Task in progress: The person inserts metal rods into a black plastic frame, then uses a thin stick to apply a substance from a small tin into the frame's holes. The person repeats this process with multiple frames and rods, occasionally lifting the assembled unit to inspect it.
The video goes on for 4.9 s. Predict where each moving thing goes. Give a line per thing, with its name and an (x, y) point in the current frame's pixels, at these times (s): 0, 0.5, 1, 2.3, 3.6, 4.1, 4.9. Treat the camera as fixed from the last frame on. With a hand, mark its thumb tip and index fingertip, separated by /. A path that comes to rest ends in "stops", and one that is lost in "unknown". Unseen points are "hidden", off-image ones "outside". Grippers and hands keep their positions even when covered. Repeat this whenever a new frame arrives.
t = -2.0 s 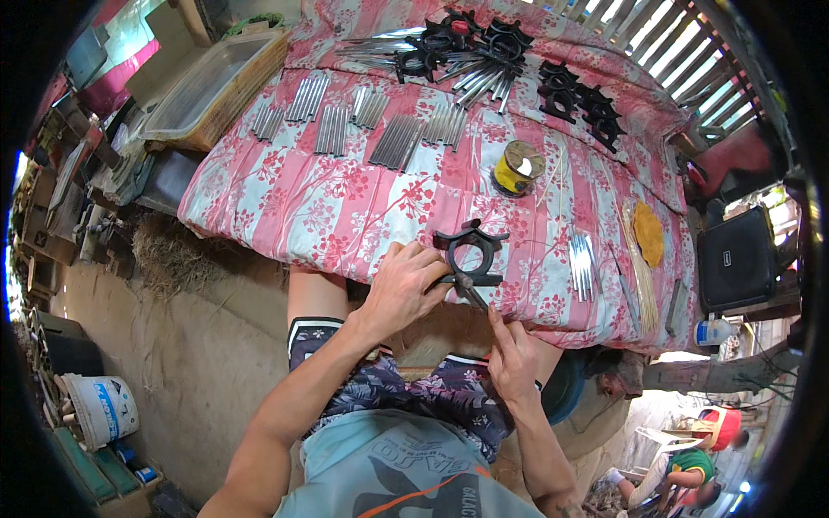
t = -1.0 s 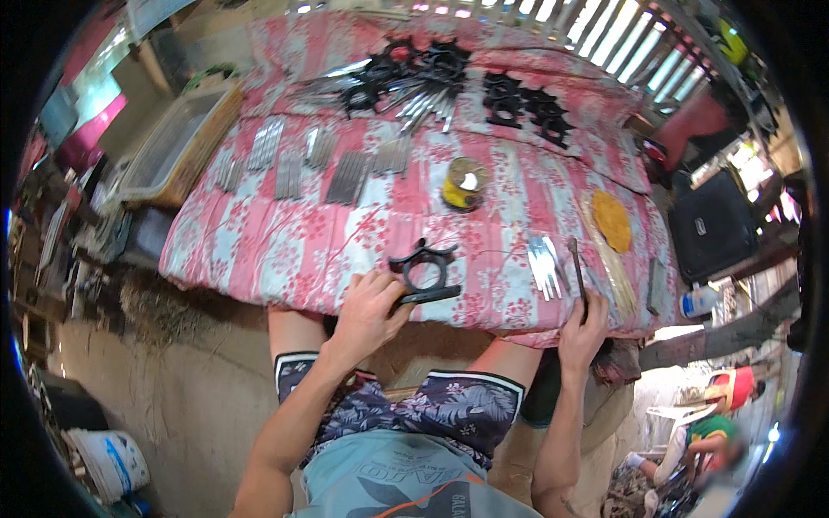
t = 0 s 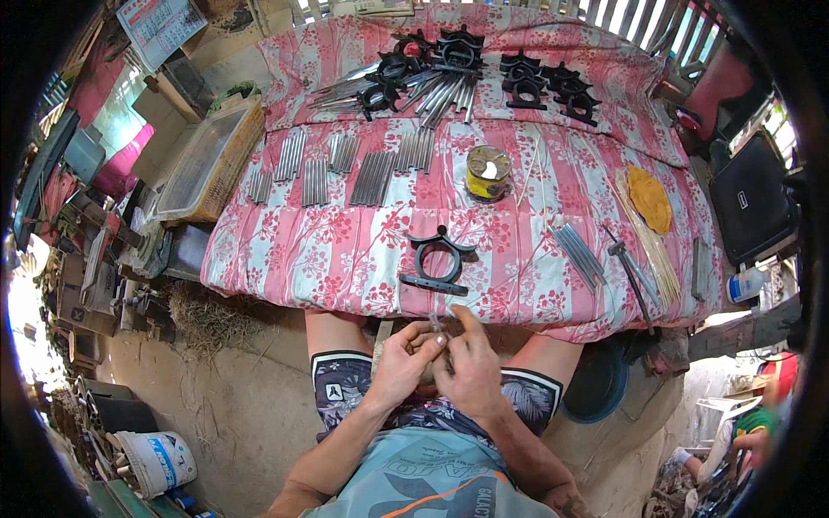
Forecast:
black pagoda-shaped plastic frame: (438, 263) (438, 263) (445, 281) (459, 272) stops
silver metal rod: (438, 337) (455, 322) (455, 335) (449, 353) (452, 339) (444, 326) (446, 342)
left hand: (441, 338)/(444, 326) (459, 323)/(460, 313) (454, 338)/(451, 322) (451, 352)/(451, 342) (453, 334)/(452, 323) (442, 326)/(441, 311) (448, 341)/(445, 332)
right hand: (438, 352)/(447, 339) (488, 313)/(488, 304) (507, 333)/(509, 329) (497, 287)/(500, 260) (491, 302)/(490, 298) (497, 308)/(496, 304) (460, 291)/(465, 284)

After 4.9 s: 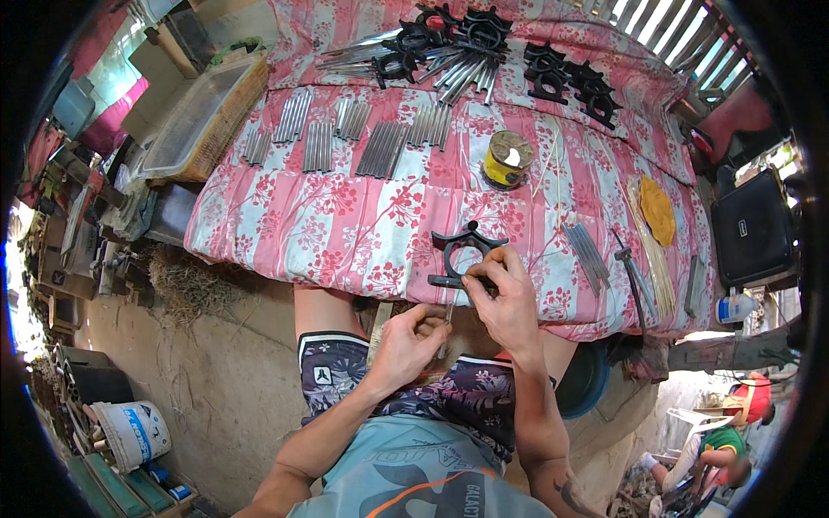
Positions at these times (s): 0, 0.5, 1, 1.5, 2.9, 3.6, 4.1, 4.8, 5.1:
thin wooden stick: (558, 164) (558, 164) (558, 164) (558, 164) (560, 233) (593, 163) (566, 147) (573, 121) (595, 146)
left hand: (448, 329)/(445, 319) (448, 330)/(443, 320) (448, 300)/(450, 256) (448, 288)/(451, 267) (461, 286)/(459, 265) stops
right hand: (468, 279)/(474, 272) (465, 282)/(472, 277) (463, 281)/(470, 273) (479, 268)/(483, 258) (485, 270)/(482, 266) (544, 251)/(548, 239) (550, 174)/(556, 176) (524, 153)/(526, 152) (532, 165)/(532, 160)

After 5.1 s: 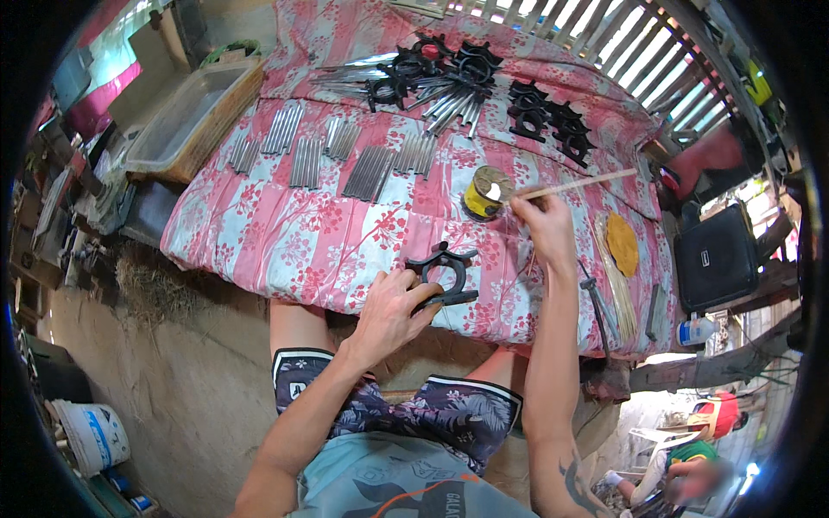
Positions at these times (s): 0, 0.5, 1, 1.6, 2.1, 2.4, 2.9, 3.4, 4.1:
long-handled metal cutters: (597, 311) (597, 311) (597, 311) (597, 311) (597, 311) (597, 311) (602, 303) (479, 332) (472, 332)
thin wooden stick: (571, 185) (519, 275) (509, 290) (463, 346) (471, 244) (527, 214) (539, 232) stops
right hand: (510, 199)/(511, 194) (454, 295)/(456, 290) (453, 298)/(456, 293) (444, 318)/(447, 304) (443, 285)/(444, 275) (498, 256)/(502, 248) (605, 310)/(608, 310) (486, 363)/(486, 335) (479, 357)/(477, 331)

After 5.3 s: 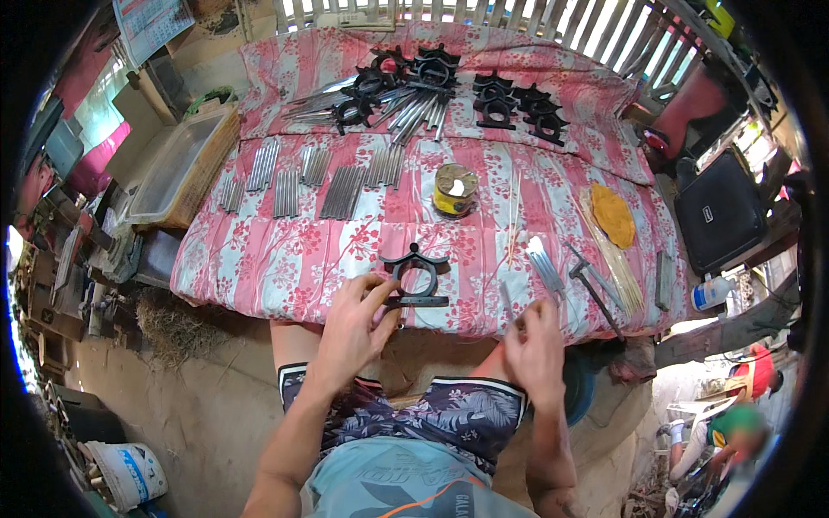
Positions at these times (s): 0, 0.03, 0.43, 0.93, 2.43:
silver metal rod: (509, 315) (499, 323) (421, 354) (418, 354) (417, 365)
left hand: (395, 311)/(391, 286) (398, 323)/(393, 298) (421, 353)/(426, 348) (419, 362)/(411, 349) (416, 362)/(424, 362)
right hand: (514, 321)/(521, 318) (501, 331)/(510, 326) (435, 362)/(441, 346) (461, 330)/(460, 325) (431, 304)/(433, 299)

